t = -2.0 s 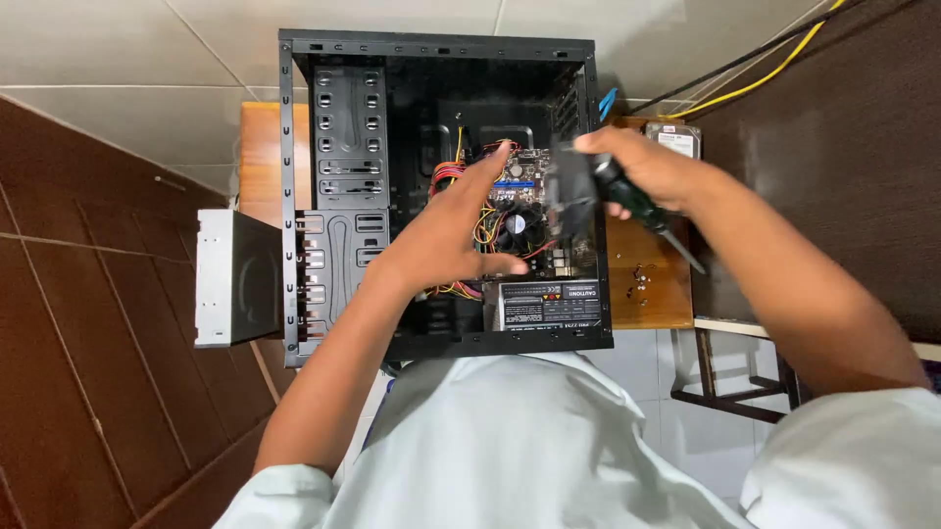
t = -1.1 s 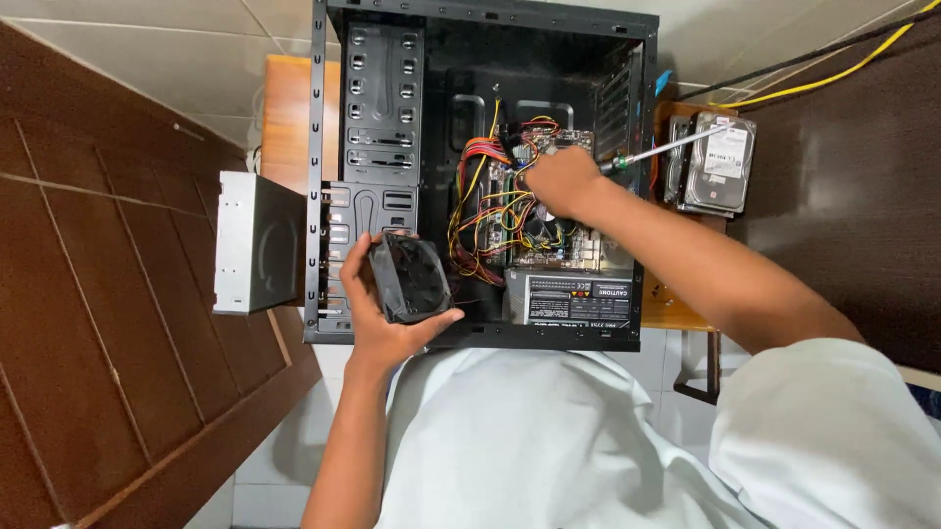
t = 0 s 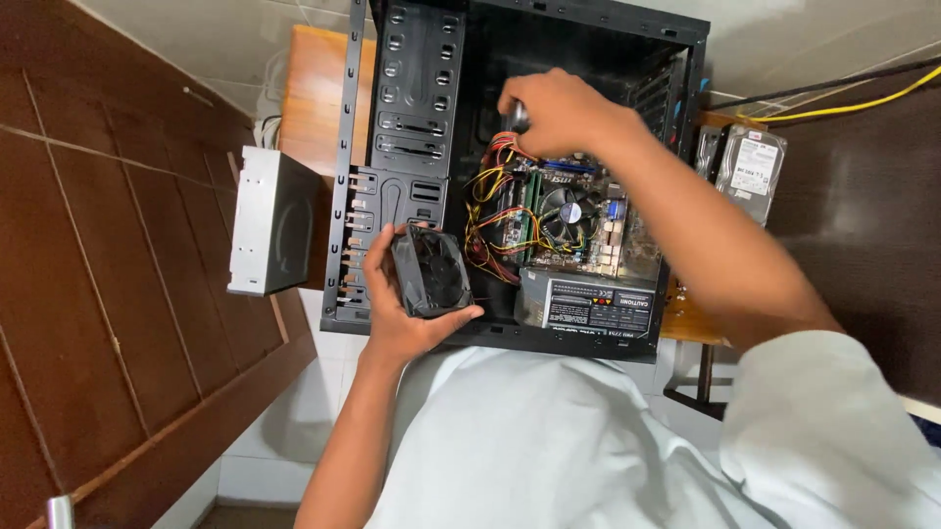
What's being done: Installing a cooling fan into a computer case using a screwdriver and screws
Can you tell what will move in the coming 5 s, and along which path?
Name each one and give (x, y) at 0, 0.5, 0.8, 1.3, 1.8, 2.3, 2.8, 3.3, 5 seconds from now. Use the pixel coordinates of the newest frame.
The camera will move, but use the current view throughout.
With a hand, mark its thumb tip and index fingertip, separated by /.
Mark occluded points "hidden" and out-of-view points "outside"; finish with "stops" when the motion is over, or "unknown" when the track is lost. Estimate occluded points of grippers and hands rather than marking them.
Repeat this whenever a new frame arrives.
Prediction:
green and black screwdriver: (520, 118) (630, 165) (628, 193) (543, 118) (703, 124) (580, 152) (571, 145) (563, 138) hidden
bundle of multicolored power cables: (497, 198) (494, 200) (495, 199) (481, 210) (485, 184) (489, 170) (484, 171) (487, 172) (475, 187)
left hand: (472, 312)/(384, 229) (472, 307)/(382, 226) (474, 310)/(383, 224) (474, 312)/(381, 224) (468, 316)/(382, 226) (472, 316)/(381, 230) (473, 318)/(390, 227) (478, 319)/(399, 230) (476, 318)/(405, 214)
right hand: (518, 137)/(510, 113) (536, 215)/(531, 217) (542, 232)/(527, 232) (486, 176)/(467, 169) (576, 137)/(578, 138) (533, 156)/(530, 149) (540, 125)/(532, 123) (530, 127)/(519, 113) unknown

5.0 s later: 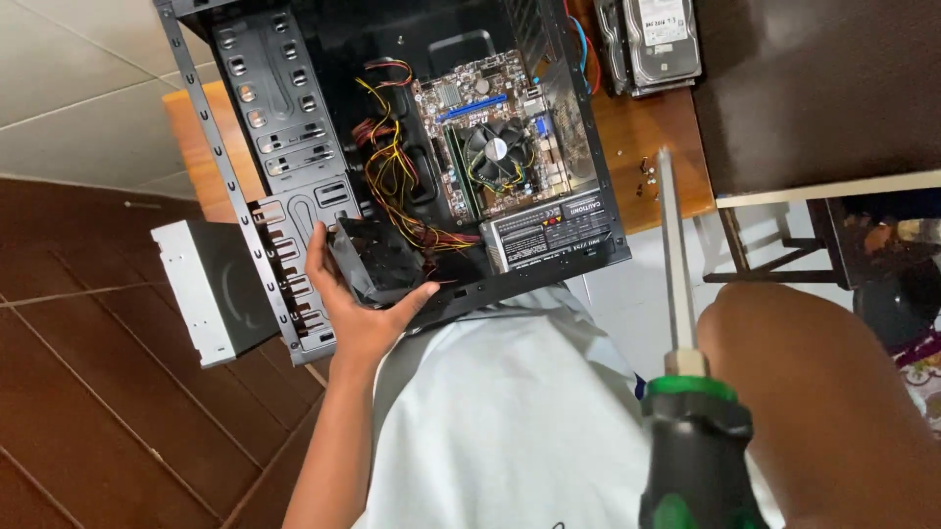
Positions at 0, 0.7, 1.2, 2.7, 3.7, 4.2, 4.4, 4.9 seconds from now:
black cooling fan: (376, 259) (397, 260) (418, 250) (414, 251) (411, 251) (409, 252) stops
green and black screwdriver: hidden (765, 105) (657, 162) (587, 152) stops
left hand: (428, 295)/(305, 228) (448, 287)/(337, 233) (482, 267)/(361, 216) (460, 272)/(355, 226) (456, 271)/(354, 223) (456, 271)/(350, 225) stops

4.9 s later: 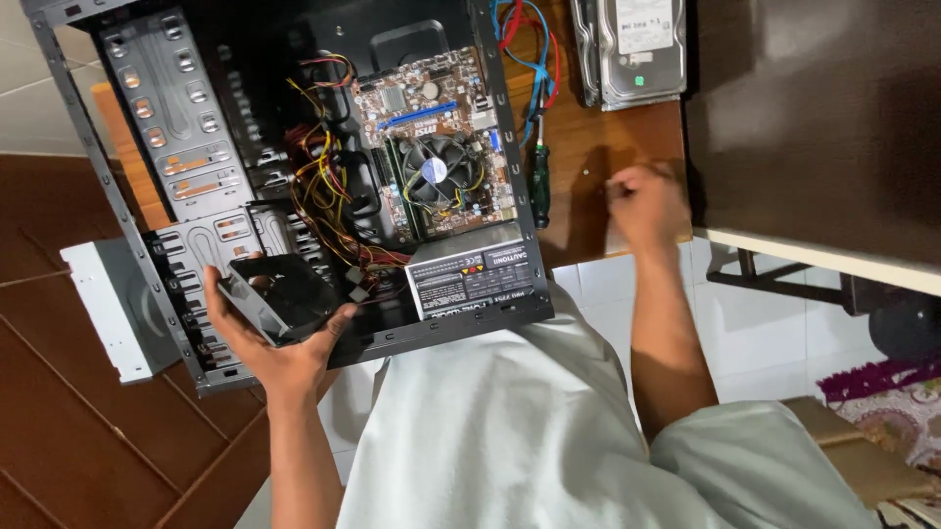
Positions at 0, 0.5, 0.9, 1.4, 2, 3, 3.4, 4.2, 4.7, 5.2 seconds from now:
right hand: (619, 189)/(618, 186) (618, 198)/(612, 192) (618, 201)/(619, 192) (612, 182)/(615, 177) (624, 216)/(628, 214) (639, 181)/(636, 178) (611, 214)/(612, 194) (627, 190)/(615, 187) (617, 178)/(611, 171) (609, 215)/(612, 182)

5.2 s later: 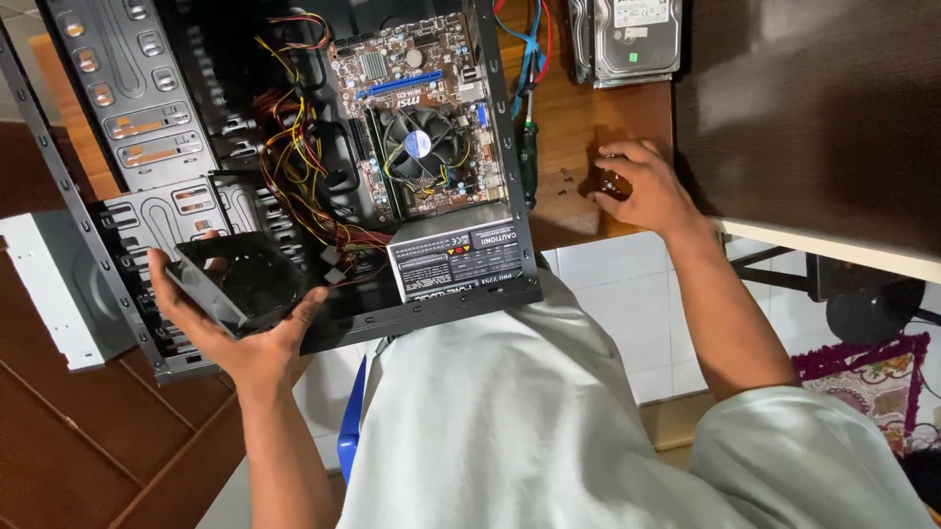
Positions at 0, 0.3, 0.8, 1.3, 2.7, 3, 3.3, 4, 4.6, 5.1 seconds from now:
black cooling fan: (237, 282) (237, 285) (237, 286) (238, 288) (235, 291) (229, 288) (239, 285) (247, 281) (267, 278) (214, 137)
green and black screwdriver: (529, 141) (529, 141) (529, 141) (529, 141) (531, 116) (574, 164) (584, 181) (581, 84) (555, 72) (644, 154)
left hand: (317, 291)/(158, 267) (315, 291)/(157, 267) (315, 293)/(158, 273) (315, 295)/(159, 275) (314, 295)/(141, 269) (309, 293)/(117, 272) (318, 292)/(136, 261) (320, 294)/(157, 260) (344, 290)/(173, 241) (296, 199)/(143, 72)
right hand: (592, 197)/(596, 162) (601, 204)/(602, 178) (610, 201)/(609, 193) (614, 208)/(624, 192) (542, 134)/(543, 115) (554, 164)/(555, 172) (568, 182)/(574, 152) (572, 99)/(581, 76) (553, 72)/(544, 88) (606, 154)/(629, 145)

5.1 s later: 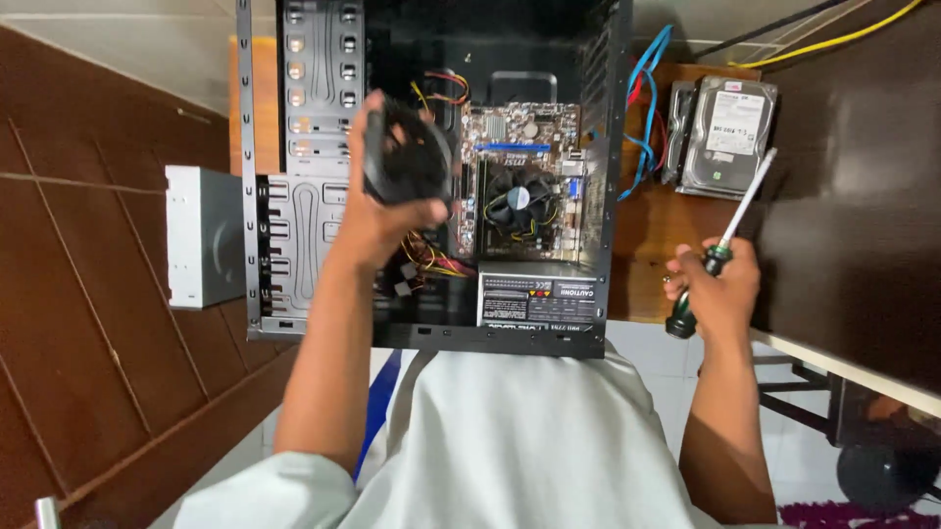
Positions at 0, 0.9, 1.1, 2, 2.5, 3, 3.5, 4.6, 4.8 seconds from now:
black cooling fan: (407, 154) (332, 12) (316, 18) (418, 216) (461, 217) (505, 217) (583, 218) (597, 207) (591, 207)
green and black screwdriver: (716, 257) (718, 274) (709, 271) (696, 264) (702, 269) (701, 263) (694, 269) (700, 270) (723, 284)
left hand: (448, 216)/(377, 97) (443, 55)/(353, 13) (399, 75)/outside (440, 276)/(410, 159) (454, 276)/(432, 155) (481, 269)/(487, 180) (537, 252)/(570, 182) (576, 249)/(588, 164) (573, 238)/(586, 154)
right hand: (683, 248)/(704, 245) (684, 264)/(706, 262) (678, 260)/(696, 257) (666, 259)/(679, 256) (672, 260)/(682, 258) (674, 256)/(683, 254) (662, 260)/(674, 257) (667, 259)/(678, 256) (678, 269)/(698, 272)

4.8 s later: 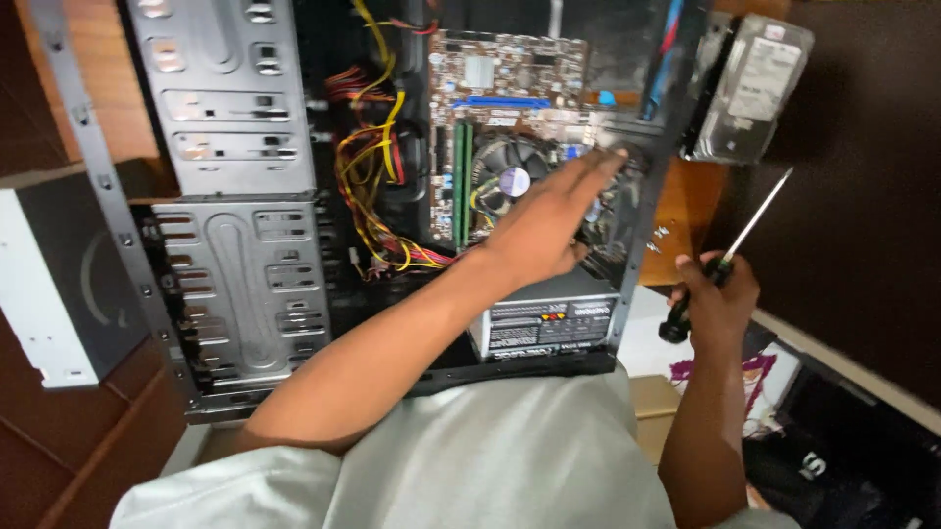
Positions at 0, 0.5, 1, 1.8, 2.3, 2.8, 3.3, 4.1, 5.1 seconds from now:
black cooling fan: (617, 213) (586, 205) (596, 201) (588, 200) (571, 193) stops
green and black screwdriver: (719, 267) (645, 213) (646, 199) (675, 210) (672, 260) (657, 337) (651, 374) (661, 391) (659, 402)
small dark screw: hidden hidden hidden hidden hidden (595, 340) (516, 317) (560, 355) (644, 388)
left hand: (588, 243)/(621, 151) (579, 246)/(621, 153) (588, 255)/(624, 156) (584, 249)/(613, 153) (608, 324)/(622, 297) (604, 372)/(616, 363) (495, 325)/(506, 307) (556, 366)/(557, 347) (653, 397)/(654, 381)
right hand: (680, 255)/(699, 257) (624, 223)/(644, 216) (640, 218)/(650, 198) (655, 229)/(667, 218) (637, 273)/(652, 264) (622, 364)/(635, 336) (648, 383)/(657, 361) (668, 400)/(667, 382) (676, 415)/(655, 385)

